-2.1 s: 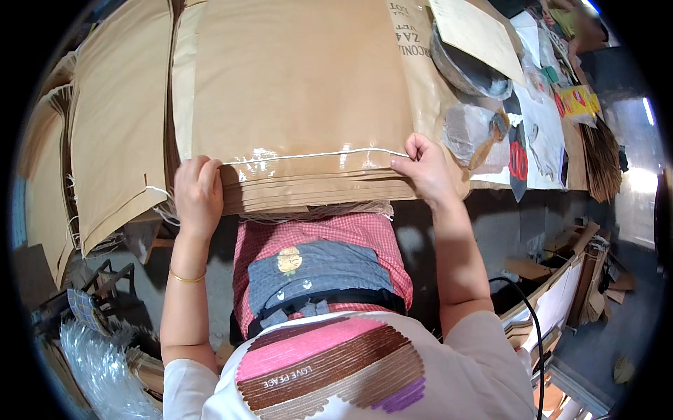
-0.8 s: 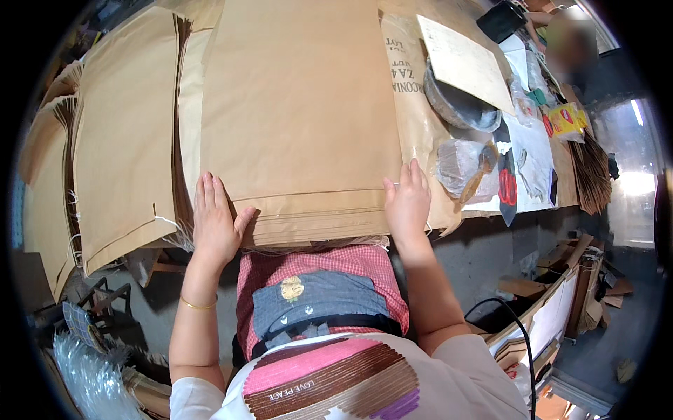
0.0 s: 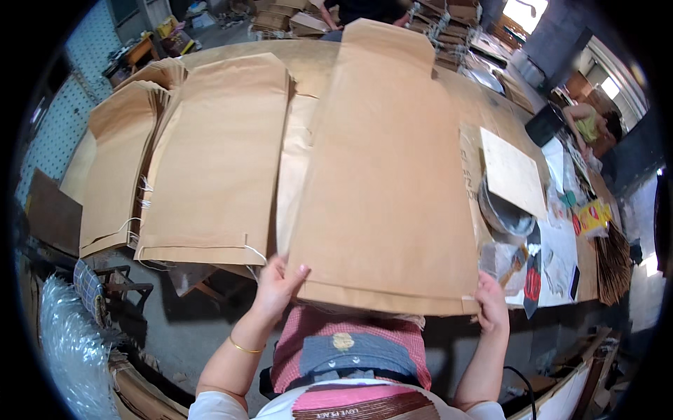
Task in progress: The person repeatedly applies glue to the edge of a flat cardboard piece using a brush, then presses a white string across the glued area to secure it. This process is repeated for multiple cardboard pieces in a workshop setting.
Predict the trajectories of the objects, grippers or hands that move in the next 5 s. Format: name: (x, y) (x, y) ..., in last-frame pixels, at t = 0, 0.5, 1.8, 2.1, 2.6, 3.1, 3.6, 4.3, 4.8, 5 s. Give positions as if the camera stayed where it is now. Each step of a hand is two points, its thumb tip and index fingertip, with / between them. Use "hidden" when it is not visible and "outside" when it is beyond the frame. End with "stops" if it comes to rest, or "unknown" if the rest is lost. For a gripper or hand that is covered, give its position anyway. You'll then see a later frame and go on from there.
brown paper bag: (384, 178) (233, 163) (221, 167) stops
wooden-handled glue brush: (514, 268) (514, 268) (523, 216) (531, 217) (527, 217) (356, 267) (412, 264) (517, 278) stops
white string: (469, 299) (313, 261) (258, 252) stops
white string: hidden hidden hidden hidden hidden hidden hidden (343, 302) (370, 334) (389, 281)
left hand: (303, 264)/(300, 255) (150, 260)/(156, 264) (289, 246)/(288, 221) (330, 326)/(330, 317) (323, 324)/(325, 318) (307, 307)/(306, 299) (304, 301)/(306, 294) (309, 305)/(304, 307) (309, 316)/(311, 315) (301, 266)/(302, 264)
right hand: (469, 281)/(466, 265) (318, 239)/(310, 227) (523, 209)/(524, 217) (529, 204)/(529, 216) (539, 208)/(536, 218) (356, 273)/(355, 265) (402, 264)/(405, 265) (517, 276)/(520, 263) (418, 343)/(411, 342) (457, 294)/(455, 288)

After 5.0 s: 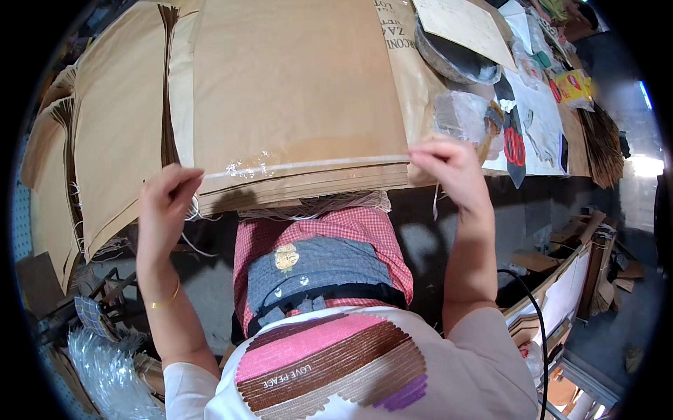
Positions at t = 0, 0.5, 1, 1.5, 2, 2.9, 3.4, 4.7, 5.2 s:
brown paper bag: (294, 84) (294, 84) (290, 89) (283, 80) (285, 84) (253, 46) (116, 131) (118, 124) (118, 124)
wooden-handled glue brush: (488, 134) (488, 134) (488, 134) (488, 134) (488, 134) (488, 134) (488, 134) (263, 146) (378, 126)
white string: (305, 164) (308, 156) (313, 158) (257, 168) (407, 150) (386, 167) (185, 185) (157, 188) (157, 188)
left hand: (197, 184)/(197, 182) (215, 169)/(210, 164) (222, 185)/(231, 171) (230, 191)/(226, 168) (290, 194)/(268, 147) (187, 196)/(187, 201) (86, 239)/(93, 247) (235, 232)/(233, 227) (226, 215)/(225, 203)
right hand: (409, 162)/(404, 154) (394, 155)/(408, 149) (394, 159)/(410, 155) (373, 146)/(376, 144) (302, 188)/(303, 145) (399, 143)/(396, 129) (176, 172)/(175, 154) (247, 143)/(253, 150) (367, 123)/(382, 129)

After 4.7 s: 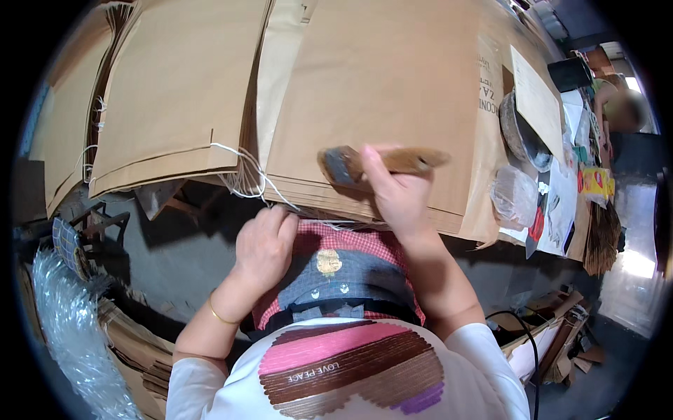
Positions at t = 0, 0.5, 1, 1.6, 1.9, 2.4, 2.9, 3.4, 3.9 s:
wooden-handled glue brush: (381, 162) (461, 179) (522, 214) stops
white string: hidden (324, 207) (320, 209) (394, 172) (391, 176) (396, 179) (378, 175) (466, 214) (466, 214)
left hand: (293, 226)/(294, 221) (286, 204)/(291, 192) (308, 238)/(305, 237) (293, 156)/(292, 153) (293, 151)/(293, 142) (296, 166)/(309, 156) (304, 180)/(313, 160) (337, 173)/(338, 142) (309, 173)/(286, 127)
right hand: (367, 152)/(364, 159) (453, 172)/(460, 182) (517, 221)/(519, 202) (459, 197)/(457, 194) (453, 198)/(461, 196) (454, 205)/(472, 211) (442, 199)/(444, 193) (415, 177)/(427, 158) (452, 190)/(469, 177)

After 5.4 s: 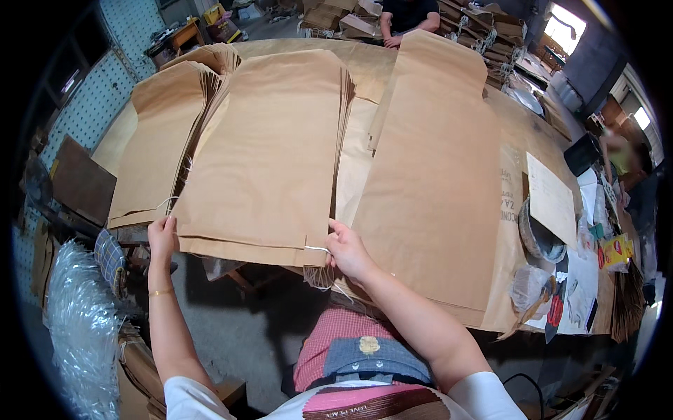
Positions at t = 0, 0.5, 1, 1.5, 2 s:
brown paper bag: (265, 157) (286, 177) stops
wooden-handled glue brush: (534, 307) (544, 300) (529, 309) (434, 280) (475, 287)
white string: (317, 249) (336, 262) stops
left hand: (171, 218)/(172, 224) (339, 320)/(340, 316) (363, 326)/(364, 320) (342, 334)/(345, 328) (353, 301)/(355, 296)
right hand: (326, 242)/(323, 225) (543, 316)/(544, 296) (532, 302)/(531, 305) (430, 272)/(428, 272) (469, 279)/(473, 288)

